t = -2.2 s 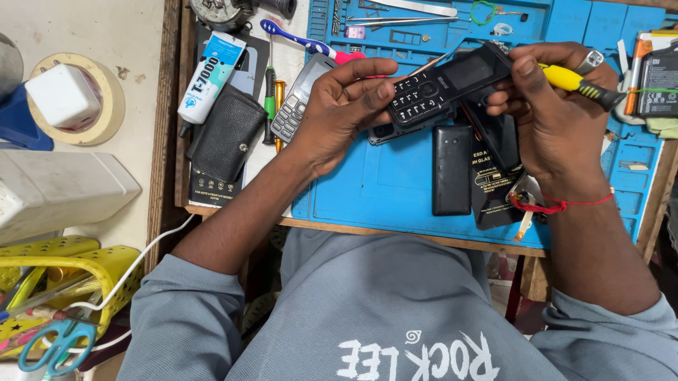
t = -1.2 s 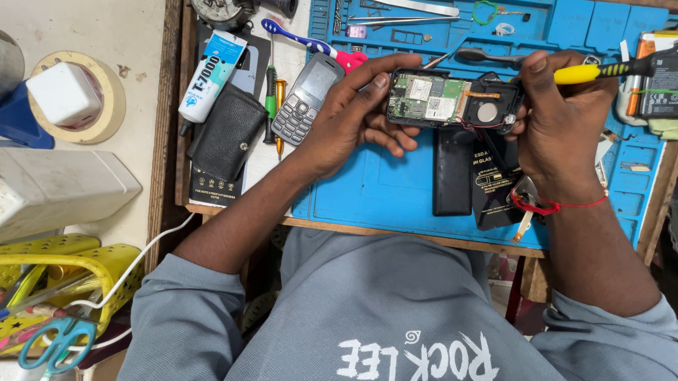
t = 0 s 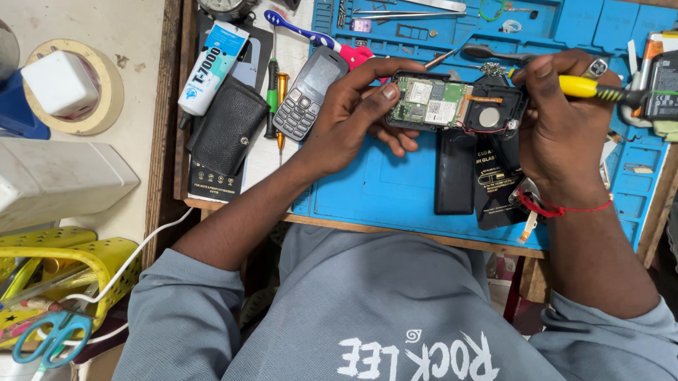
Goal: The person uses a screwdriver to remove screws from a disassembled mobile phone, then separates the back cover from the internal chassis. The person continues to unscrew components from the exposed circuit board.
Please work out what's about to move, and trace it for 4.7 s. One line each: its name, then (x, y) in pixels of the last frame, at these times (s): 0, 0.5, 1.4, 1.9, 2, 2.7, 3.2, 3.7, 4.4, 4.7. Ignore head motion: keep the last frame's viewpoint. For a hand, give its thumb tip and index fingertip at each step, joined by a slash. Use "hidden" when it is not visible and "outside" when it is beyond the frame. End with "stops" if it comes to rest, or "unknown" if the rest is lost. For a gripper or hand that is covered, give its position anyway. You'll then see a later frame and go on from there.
black keypad phone chassis with exposed circuit board: (458, 105) (467, 89) (503, 64) (517, 57) (501, 66) (444, 119) (404, 128) (379, 151) (392, 117) (394, 117)
yellow and black screwdriver: (576, 87) (581, 80) (623, 67) (635, 60) (620, 63) (540, 89) (502, 98) (557, 90) (549, 96) (550, 88)
gray phone back housing: (412, 123) (412, 123) (413, 114) (335, 57) (330, 60) (326, 79) (309, 79) stops
left hand: (389, 90)/(417, 69) (392, 92)/(401, 53) (398, 139)/(413, 87) (336, 89)/(326, 25) (327, 96)/(313, 35) (360, 153)/(344, 45) (365, 162)/(366, 114) (334, 176)/(344, 137) (358, 164)/(350, 111) (382, 164)/(372, 88)
right hand: (544, 65)/(543, 76) (551, 67)/(544, 76) (597, 52)/(584, 64) (613, 52)/(599, 64) (599, 48)/(586, 65) (504, 83)/(500, 84) (471, 88)/(465, 83) (529, 73)/(511, 72) (517, 88)/(534, 85) (533, 85)/(527, 80)

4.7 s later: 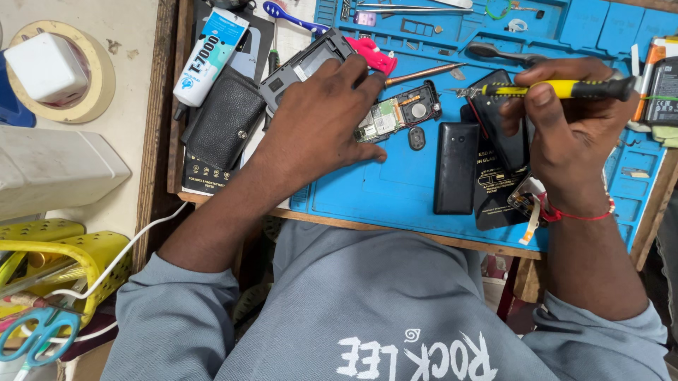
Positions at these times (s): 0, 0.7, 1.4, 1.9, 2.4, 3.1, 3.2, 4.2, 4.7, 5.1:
black keypad phone chassis with exposed circuit board: (394, 114) (403, 124) (403, 121) stops
yellow and black screwdriver: (553, 90) (483, 114) (444, 131) (439, 127) (435, 127) (418, 143) (418, 142) (419, 139) (418, 143) (424, 136)
left hand: (380, 161)/(372, 83) (369, 178)/(383, 107) (382, 179)/(398, 92) stops
right hand: (537, 86)/(530, 81) (473, 117)/(539, 75) (429, 159)/(475, 112) (417, 148)/(472, 100) (413, 151)/(462, 104) (399, 162)/(441, 132) (403, 160)/(439, 134) (400, 167)/(441, 126) (399, 156)/(435, 128) (411, 149)/(450, 119)

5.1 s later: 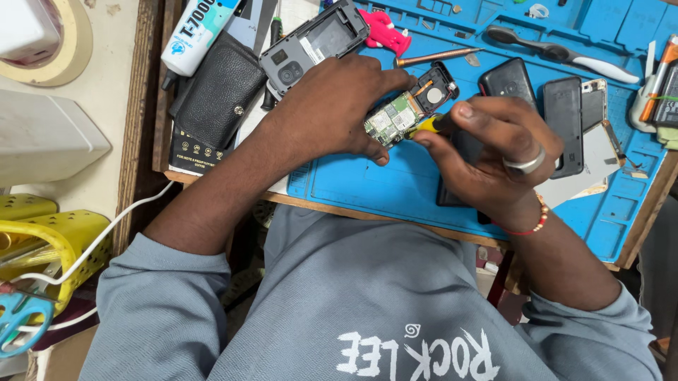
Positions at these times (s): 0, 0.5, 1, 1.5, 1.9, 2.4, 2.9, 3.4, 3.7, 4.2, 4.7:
yellow and black screwdriver: (431, 124) (428, 123) (424, 122) (424, 127) (418, 128) (425, 126) (412, 136) (409, 146) (410, 138) (418, 138) (421, 133)
right hand: (415, 137)/(462, 107) (411, 147)/(455, 108) (409, 162)/(456, 119) (401, 146)/(445, 109) (410, 143)/(437, 114) (412, 164)/(452, 116) (394, 166)/(428, 134) (394, 156)/(418, 141) (392, 169)/(431, 136) (400, 152)/(439, 130) (407, 150)/(446, 122)

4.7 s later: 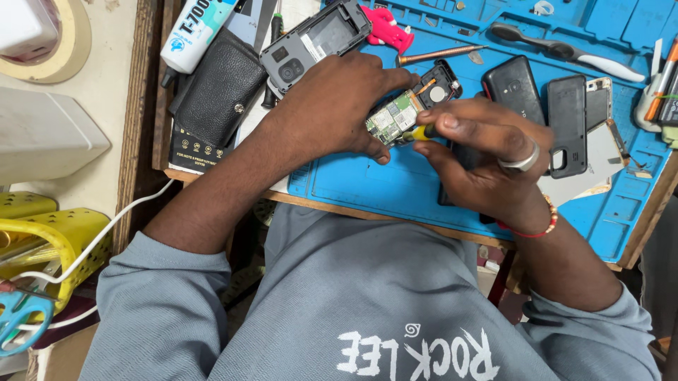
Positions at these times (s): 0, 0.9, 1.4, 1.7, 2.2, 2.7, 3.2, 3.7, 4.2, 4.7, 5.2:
yellow and black screwdriver: (423, 131) (428, 125) (429, 119) (425, 120) (427, 121) (440, 114) (435, 117) (436, 117) (435, 119) (440, 115) (444, 118)
right hand: (408, 148)/(448, 121) (415, 160)/(458, 116) (413, 136)/(454, 102) (415, 152)/(452, 106) (407, 143)/(451, 103) (426, 136)/(477, 89) (421, 136)/(464, 93) (423, 137)/(468, 94) (421, 136)/(468, 95) (426, 136)/(473, 94) (430, 137)/(481, 95)

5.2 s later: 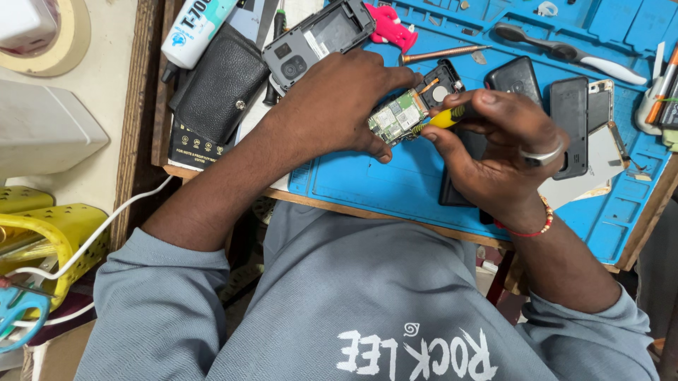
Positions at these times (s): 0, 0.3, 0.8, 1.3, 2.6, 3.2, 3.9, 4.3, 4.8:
yellow and black screwdriver: (446, 117) (442, 116) (433, 125) (431, 123) (433, 121) (434, 125) (425, 127) (430, 126) (430, 122)
right hand: (431, 136)/(484, 95) (427, 134)/(476, 90) (415, 147)/(460, 112) (419, 144)/(462, 110) (419, 142)/(466, 105) (417, 158)/(468, 116) (421, 145)/(449, 118) (426, 144)/(458, 113) (425, 143)/(462, 112)

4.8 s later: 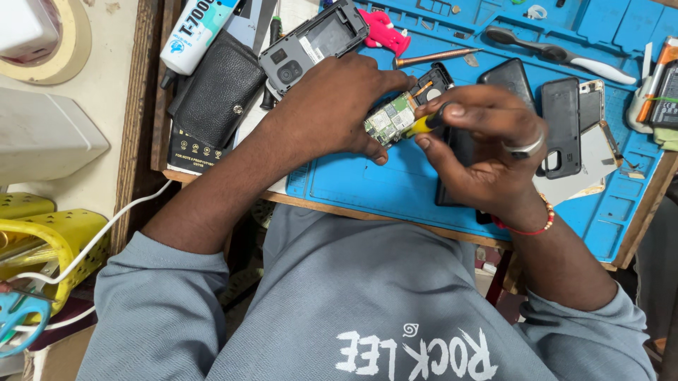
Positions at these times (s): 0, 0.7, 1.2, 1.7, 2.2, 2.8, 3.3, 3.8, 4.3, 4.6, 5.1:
yellow and black screwdriver: (425, 124) (428, 121) (439, 119) (429, 126) (424, 133) (425, 129) (431, 124) (426, 130) (425, 127) (421, 135) (427, 128)
right hand: (421, 144)/(456, 113) (407, 140)/(462, 102) (433, 136)/(482, 102) (419, 141)/(460, 113) (408, 146)/(451, 120) (409, 161)/(457, 122) (416, 142)/(459, 109) (412, 149)/(451, 118) (417, 147)/(464, 114) (416, 153)/(452, 125) (416, 157)/(462, 125)

